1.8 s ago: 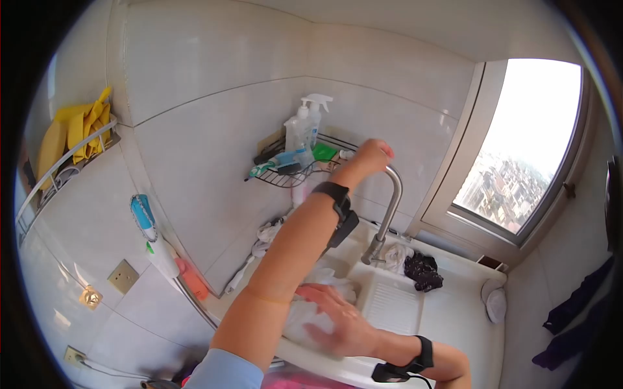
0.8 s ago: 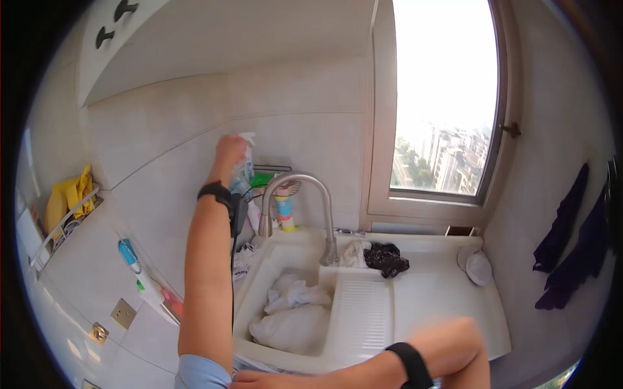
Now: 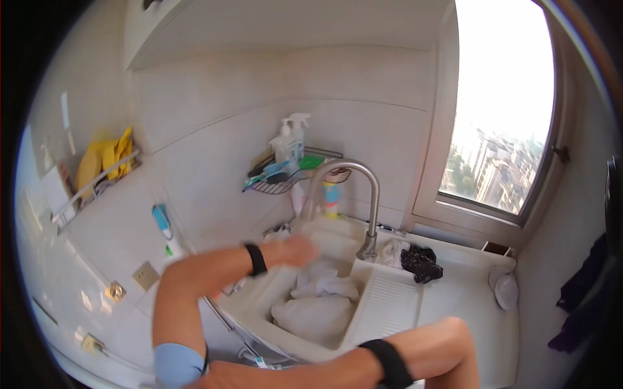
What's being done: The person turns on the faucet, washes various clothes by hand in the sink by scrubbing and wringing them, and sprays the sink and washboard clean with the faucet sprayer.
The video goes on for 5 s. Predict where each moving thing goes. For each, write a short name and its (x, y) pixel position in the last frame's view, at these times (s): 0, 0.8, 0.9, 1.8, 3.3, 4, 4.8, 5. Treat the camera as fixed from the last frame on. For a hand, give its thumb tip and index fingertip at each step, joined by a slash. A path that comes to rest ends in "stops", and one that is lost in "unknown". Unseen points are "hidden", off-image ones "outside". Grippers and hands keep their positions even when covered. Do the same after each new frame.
small white garment: (323, 281) (326, 274) (327, 276) (306, 235) (327, 285) (306, 247) (328, 280) (327, 282)
left hand: (310, 256)/(309, 254) (313, 290)/(318, 277) (314, 290)/(319, 277) (292, 212)/(298, 207) (315, 287)/(317, 280) (295, 226)/(296, 219) (309, 262)/(323, 261) (305, 266)/(321, 272)
right hand: outside (323, 289)/(328, 276) (318, 295)/(327, 280) (325, 245)/(324, 240) (325, 290)/(327, 275) (325, 254)/(325, 254) (347, 274)/(335, 275) (351, 266)/(338, 265)

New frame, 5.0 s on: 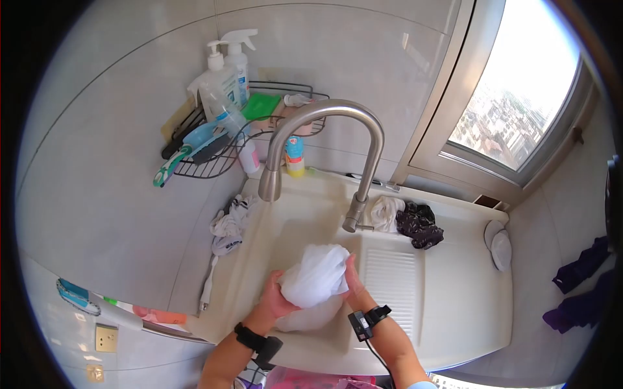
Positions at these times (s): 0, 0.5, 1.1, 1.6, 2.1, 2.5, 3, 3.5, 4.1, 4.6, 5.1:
small white garment: (315, 275) (311, 267) (322, 300) (458, 249) stops
large white garment: (310, 316) (310, 316) (310, 316) (310, 293) (325, 252) (341, 213) (300, 245) (302, 274) (299, 264) (297, 239) (305, 257)
left hand: (285, 270)/(309, 273) (315, 265)/(309, 257) (303, 317)/(312, 301) (288, 307)/(293, 302) (322, 205)/(322, 197) (260, 6)/outside (235, 260)/(240, 227) (288, 273)/(286, 256) (285, 256)/(281, 246) (241, 268)/(235, 260) (297, 269)/(288, 262)
right hand: (347, 256)/(327, 253) (329, 248)/(311, 250) (332, 275)/(325, 280) (469, 262)/(460, 255) (317, 298)/(320, 287) (366, 178)/(354, 175) (348, 187)/(352, 168) (310, 269)/(310, 253) (311, 246)/(311, 241) (341, 186)/(337, 183) (303, 285)/(302, 258)

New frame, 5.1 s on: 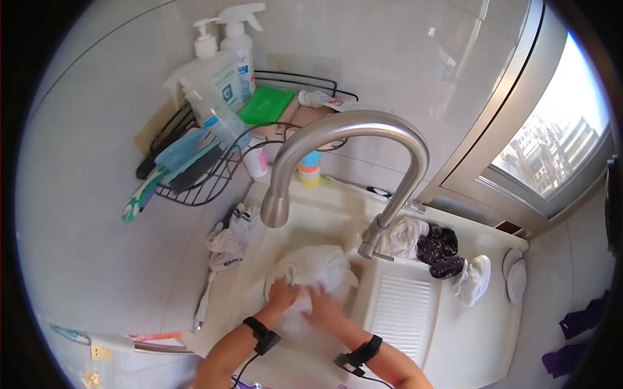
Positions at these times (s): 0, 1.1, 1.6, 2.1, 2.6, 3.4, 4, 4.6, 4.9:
large white garment: (311, 279) (298, 301) (307, 300) (317, 335) (320, 243) (302, 302) (312, 270) (306, 297) (306, 281)
left hand: (302, 290)/(293, 281) (262, 278)/(264, 281) (222, 301)/(246, 305) (316, 335)/(319, 343) unknown
right hand: (307, 314)/(308, 284) (319, 305)/(326, 290) (397, 279)/(382, 271) (331, 371)/(330, 357) (339, 314)/(339, 286) (341, 278)/(337, 263) (317, 284)/(318, 273) (310, 317)/(302, 290) (297, 327)/(310, 284)

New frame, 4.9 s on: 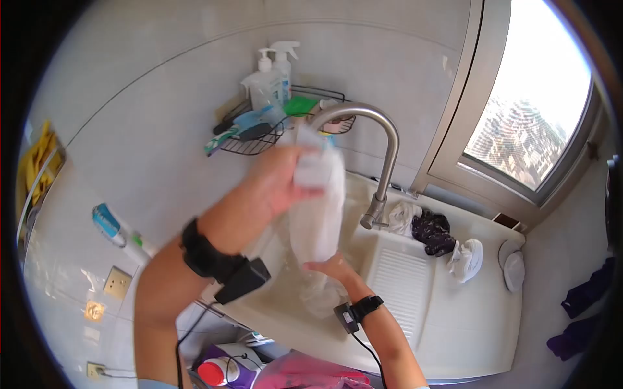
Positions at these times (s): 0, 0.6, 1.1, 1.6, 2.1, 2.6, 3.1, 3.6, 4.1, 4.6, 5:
large white garment: (316, 214) (313, 245) (356, 273) (344, 280) (377, 299) (384, 297) (382, 297) (382, 295) (379, 293) (367, 306) (372, 297)
left hand: (313, 150)/(320, 154) (247, 253)/(254, 250) (306, 246)/(322, 241) (313, 254)/(335, 258) (362, 304)/(368, 295) (372, 288)/(375, 275) (388, 295)/(386, 279) (385, 280)/(390, 266) (384, 269)/(378, 258) (358, 305)/(367, 293) (379, 277)/(384, 264)
right hand: (306, 266)/(320, 231) (362, 213)/(349, 210) (364, 254)/(352, 244) (357, 276)/(347, 273) (394, 277)/(390, 273) (422, 313)/(438, 287) (391, 298)/(392, 286) (395, 279)/(392, 274) (395, 293)/(412, 279) (377, 303)/(380, 292) (391, 282)/(388, 275)

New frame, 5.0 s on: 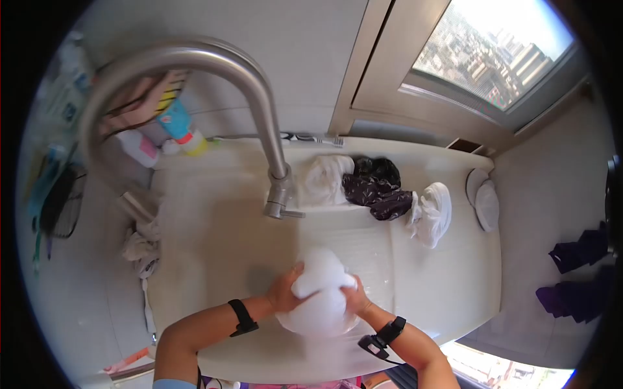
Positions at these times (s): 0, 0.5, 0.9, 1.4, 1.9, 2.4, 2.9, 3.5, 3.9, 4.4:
large white garment: (319, 294) (433, 260) (462, 253) stops
white socks with black lettering: (142, 248) (142, 248) (150, 241) (232, 288) (243, 280) (227, 288) (235, 308) (221, 266) (229, 267) (215, 271)
gray and white sock: hidden hidden hidden hidden hidden hidden (254, 257) (264, 251) (268, 257) hidden
left hand: (316, 292)/(317, 270) (178, 271)/(162, 239) (161, 252)/(151, 224) (227, 292)/(217, 268) (236, 283)/(230, 270) (220, 261)/(226, 253) (255, 318)/(254, 312) (228, 269)/(220, 261) (223, 272)/(228, 260) (208, 278)/(207, 238)
right hand: (336, 286)/(329, 277) (473, 300)/(461, 280) (470, 296)/(470, 284) (233, 294)/(236, 285) (258, 278)/(261, 263) (214, 269)/(215, 259) (265, 282)/(264, 273) (269, 262)/(272, 252) (255, 277)/(263, 276) (233, 304)/(228, 286)

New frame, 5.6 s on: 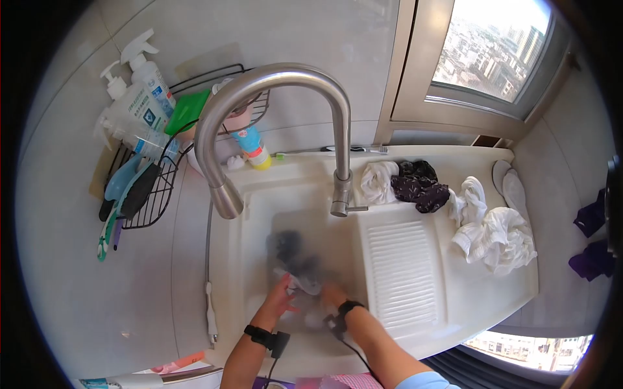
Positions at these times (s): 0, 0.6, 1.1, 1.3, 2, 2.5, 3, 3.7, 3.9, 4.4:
white socks with black lettering: (302, 284) (324, 296) (394, 269) (387, 294) (391, 238) (396, 249) (296, 277) (276, 283) (289, 279) (290, 284)
left hand: (292, 279)/(289, 275) (317, 280)/(324, 274) (383, 269)/(383, 262) (393, 294)/(392, 288) (394, 237)/(394, 233) (393, 251)/(396, 238) (292, 293)/(289, 280) (277, 288)/(279, 278) (283, 275)/(281, 271) (277, 276)/(285, 279)
right hand: (307, 297)/(310, 290) (332, 283)/(334, 282) (411, 273)/(412, 264) (405, 297)/(406, 289) (403, 240)/(406, 238) (408, 243)/(414, 234) (318, 276)/(313, 266) (276, 301)/(276, 297) (305, 282)/(303, 278) (297, 287)/(289, 282)

